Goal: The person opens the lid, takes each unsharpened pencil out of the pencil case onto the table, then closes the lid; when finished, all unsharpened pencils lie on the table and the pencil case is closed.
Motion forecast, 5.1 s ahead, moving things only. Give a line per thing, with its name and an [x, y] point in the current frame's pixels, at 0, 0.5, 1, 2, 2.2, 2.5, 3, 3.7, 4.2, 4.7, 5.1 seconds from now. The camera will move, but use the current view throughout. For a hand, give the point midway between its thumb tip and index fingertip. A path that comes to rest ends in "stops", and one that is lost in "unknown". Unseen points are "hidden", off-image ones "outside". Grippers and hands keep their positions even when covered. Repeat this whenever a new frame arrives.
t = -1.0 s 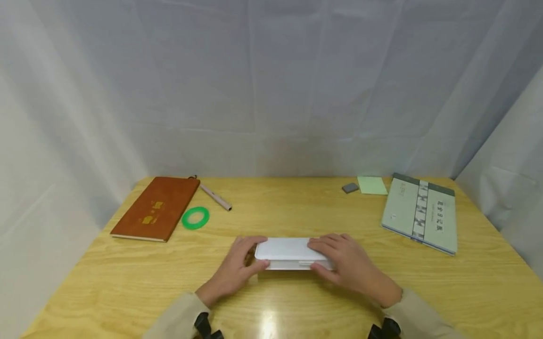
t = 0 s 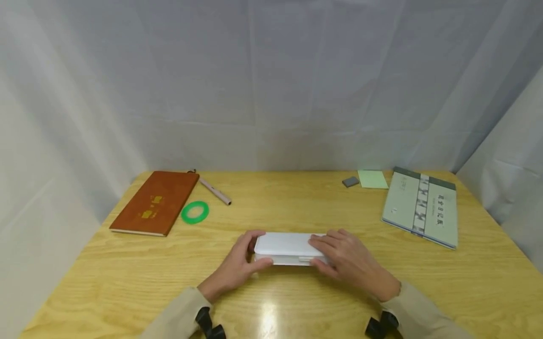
red pencil: hidden hidden [303, 252] [303, 252] [303, 252] [303, 251] [307, 248] [401, 243] [394, 248] stops
right hand: [302, 246] [301, 247] [304, 215] [308, 241] [303, 247] [300, 250] [309, 245] [392, 242] [379, 245] [344, 238] [307, 244]

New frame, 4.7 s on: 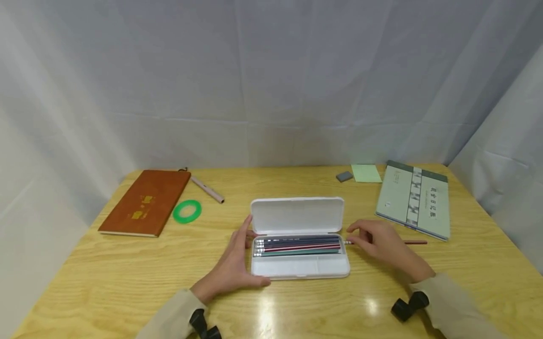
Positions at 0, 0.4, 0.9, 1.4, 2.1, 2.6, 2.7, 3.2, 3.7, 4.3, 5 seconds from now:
dark pencil: hidden [297, 242] [298, 243] [298, 242] [356, 241] [389, 247] stops
right hand: [339, 234] [302, 240] [293, 242] [292, 242] [347, 239] [378, 247] [379, 247] [371, 240] [343, 238] [295, 243] [299, 240]

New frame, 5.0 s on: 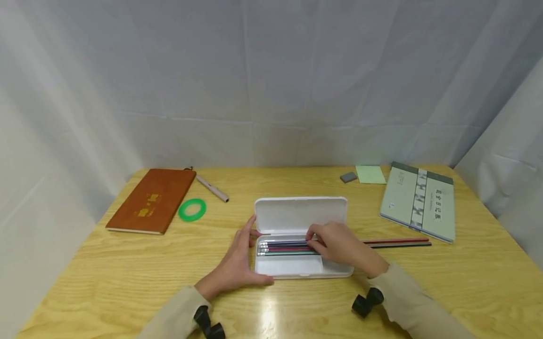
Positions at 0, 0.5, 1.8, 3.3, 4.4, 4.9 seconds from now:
dark blue pencil: [303, 242] [385, 243] [390, 244] stops
dark blue pencil: [301, 247] [301, 247] [301, 247] [342, 242] [396, 256] [393, 252]
right hand: [302, 240] [367, 242] [342, 241] [343, 241] [393, 253] [390, 249]

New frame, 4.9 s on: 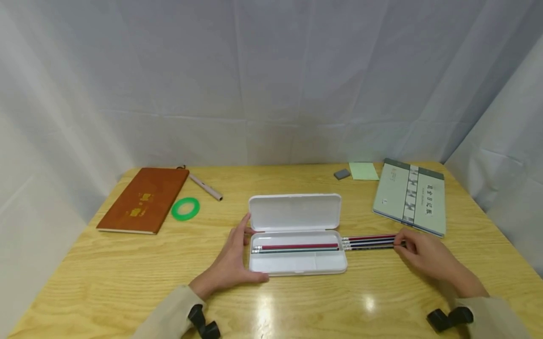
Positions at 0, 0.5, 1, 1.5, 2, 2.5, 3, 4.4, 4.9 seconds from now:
red pencil: [296, 247] [296, 247] [296, 247] [303, 242] [381, 246] [390, 256] [387, 251] stops
red pencil: hidden hidden hidden [295, 244] [295, 244] [295, 244] [295, 244] [295, 243] [325, 239]
right hand: [383, 245] [332, 240] [298, 246] [308, 240] [375, 248] [386, 253] [384, 250] [291, 241] [321, 239]

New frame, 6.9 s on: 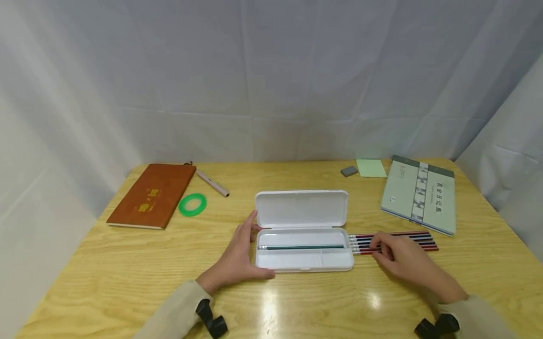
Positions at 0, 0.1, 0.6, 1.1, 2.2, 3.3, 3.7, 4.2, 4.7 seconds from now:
green pencil: [302, 248] [302, 248] [302, 248] [301, 242] [397, 252] [397, 256] stops
black pencil: hidden hidden hidden hidden [302, 248] [302, 248] [302, 248] [303, 248] [337, 243]
right hand: [360, 248] [353, 247] [314, 241] [291, 240] [388, 251] [347, 243] [310, 250] [307, 246] [340, 242]

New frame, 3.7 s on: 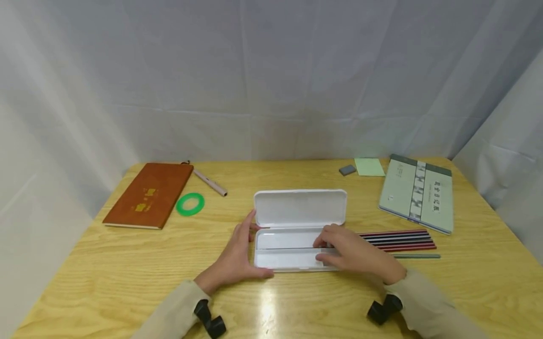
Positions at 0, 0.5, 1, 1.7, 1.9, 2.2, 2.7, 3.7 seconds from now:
black pencil: [300, 248] [302, 248] [335, 242] [405, 264] [401, 265] [397, 261] [396, 257] [395, 255]
right hand: [308, 249] [306, 246] [339, 241] [405, 263] [401, 263] [397, 258] [377, 252] [332, 231]

